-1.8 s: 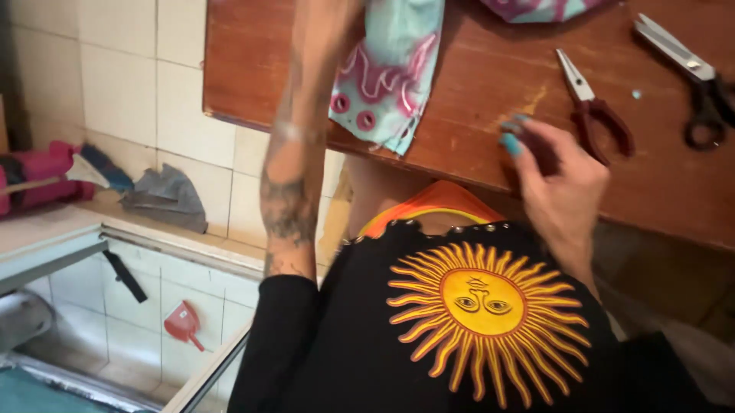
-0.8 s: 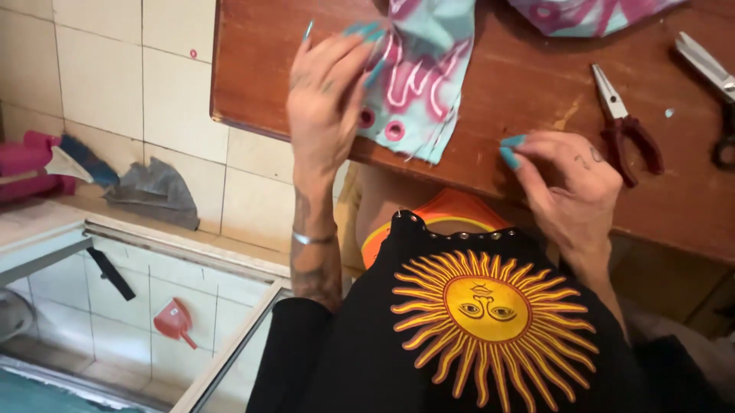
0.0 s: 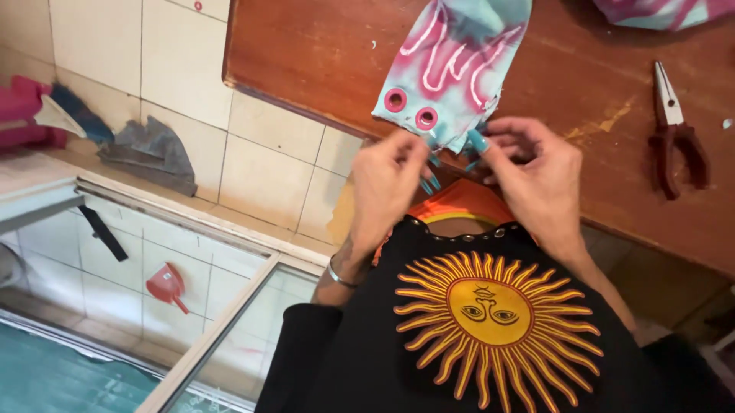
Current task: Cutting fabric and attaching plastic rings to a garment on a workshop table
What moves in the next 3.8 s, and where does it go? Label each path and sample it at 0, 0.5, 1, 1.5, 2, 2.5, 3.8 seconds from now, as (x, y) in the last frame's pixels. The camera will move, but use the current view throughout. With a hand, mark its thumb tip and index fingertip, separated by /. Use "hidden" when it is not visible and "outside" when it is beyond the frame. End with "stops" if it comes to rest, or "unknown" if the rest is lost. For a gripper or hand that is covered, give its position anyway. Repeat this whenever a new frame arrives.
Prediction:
mint and pink painted garment: (457, 57) (502, 48) (485, 14) outside (505, 21) outside (526, 17)
left hand: (427, 143)/(431, 158) (481, 128)/(520, 85) (554, 175)/(547, 114) (635, 88)/(622, 73) (574, 122)/(560, 107) (618, 131)/(636, 119) (591, 140)/(578, 165)
right hand: (483, 143)/(493, 125) (546, 136)/(570, 132) (612, 143)/(626, 135) (683, 128)/outside (650, 111)/(670, 88) (659, 139)/(681, 114) outside

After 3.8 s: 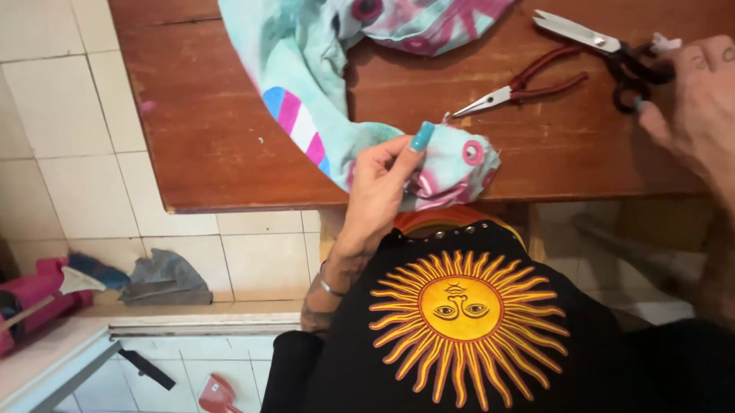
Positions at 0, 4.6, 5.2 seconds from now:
mint and pink painted garment: (322, 80) (320, 50) (309, 73)
black-handled scissors: (611, 48) (611, 174) (537, 217)
left hand: (423, 141)/(429, 163) (438, 145)/(447, 146) (436, 147)/(444, 149)
right hand: (645, 103)/(680, 65) (601, 232)/(659, 206) (546, 286)/(578, 257)

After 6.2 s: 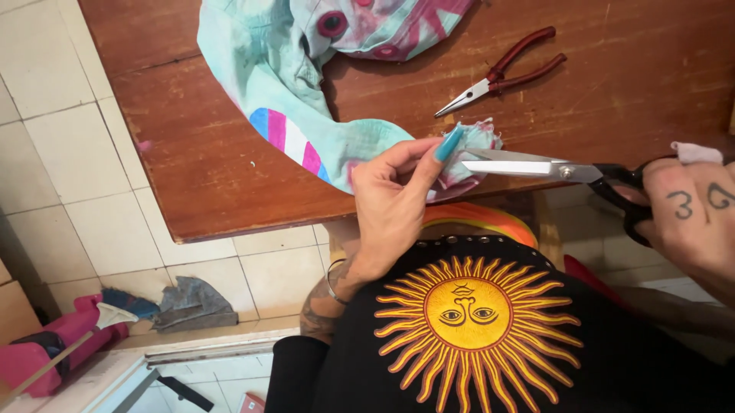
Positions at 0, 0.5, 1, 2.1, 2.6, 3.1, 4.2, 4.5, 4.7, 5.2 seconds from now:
mint and pink painted garment: (299, 86) (303, 83) (315, 69) (317, 147) (352, 176) (317, 153) (337, 151) (350, 140) stops
black-handled scissors: (580, 172) (574, 163) (568, 155) (538, 17) (575, 36) (600, 49) (583, 111) (583, 111) (583, 111) hidden
left hand: (444, 150)/(447, 141) (449, 148)/(454, 140) (429, 145)/(433, 140) (317, 195)/(340, 182) (345, 120)/(339, 80) (322, 208)/(336, 204) (283, 187)/(268, 184) (338, 213)/(334, 198) (334, 221)/(330, 189) (315, 222)/(313, 225)

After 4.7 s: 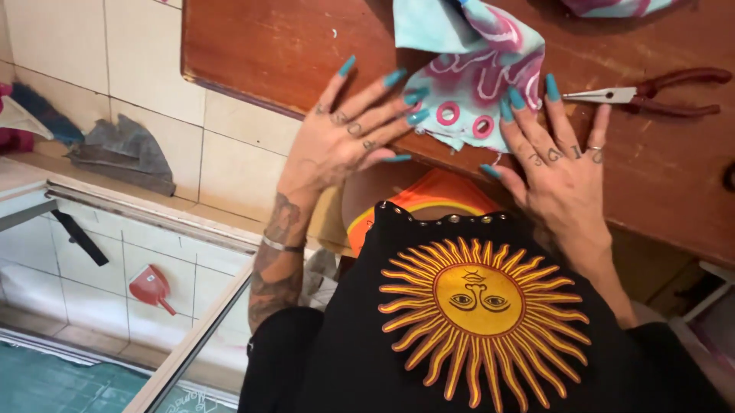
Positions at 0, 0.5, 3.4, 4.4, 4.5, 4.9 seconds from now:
mint and pink painted garment: (477, 63) (483, 66) (469, 77) (457, 88) stops
black-handled scissors: (729, 176) hidden hidden (512, 234) (509, 231) (507, 230)
left hand: (401, 152)/(417, 114) (393, 143)/(385, 145) (458, 157)/(448, 128) (441, 154)/(450, 135) stops
right hand: (489, 164)/(501, 120) (547, 144)/(577, 116) (647, 354)/(670, 342) (518, 280)/(532, 279) (518, 276)/(528, 277) (514, 273)/(528, 277)

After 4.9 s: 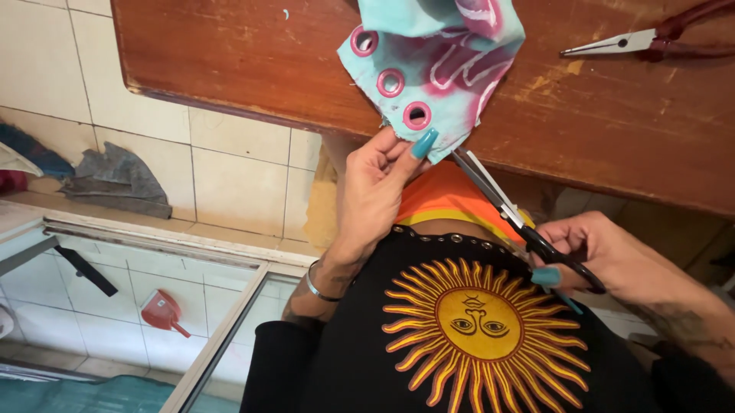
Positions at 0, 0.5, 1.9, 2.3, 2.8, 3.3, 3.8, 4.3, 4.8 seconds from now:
black-handled scissors: (517, 220) (511, 215) (512, 218) (512, 215) (513, 215) (576, 165) (562, 149) (554, 145) (553, 143)
left hand: (426, 145)/(432, 121) (430, 146)/(436, 125) (425, 152)/(431, 140) (428, 153)/(410, 176) (428, 158)/(411, 182) (427, 156)/(437, 141) (425, 157)/(421, 166) (433, 159)/(421, 180) (434, 157)/(439, 152)
right hand: (530, 274)/(547, 276) (519, 263)/(531, 270) (520, 271)/(545, 270) (512, 269)/(561, 269) (510, 268)/(569, 268) (628, 181)/(665, 168) (640, 150)/(655, 146) (640, 172)/(630, 121) (627, 170)/(640, 141)

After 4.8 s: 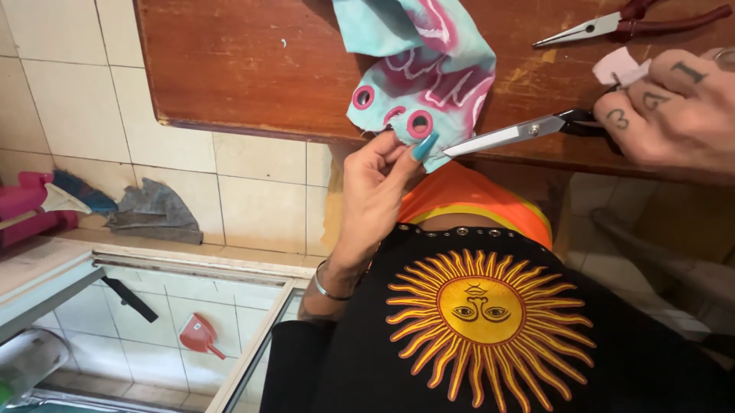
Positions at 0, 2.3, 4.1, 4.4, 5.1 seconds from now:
black-handled scissors: (546, 126) hidden hidden hidden (586, 132)
left hand: (421, 146)/(426, 142) (434, 151)/(439, 138) (430, 156)/(437, 146) (431, 156)/(437, 150) (436, 150)/(444, 132)

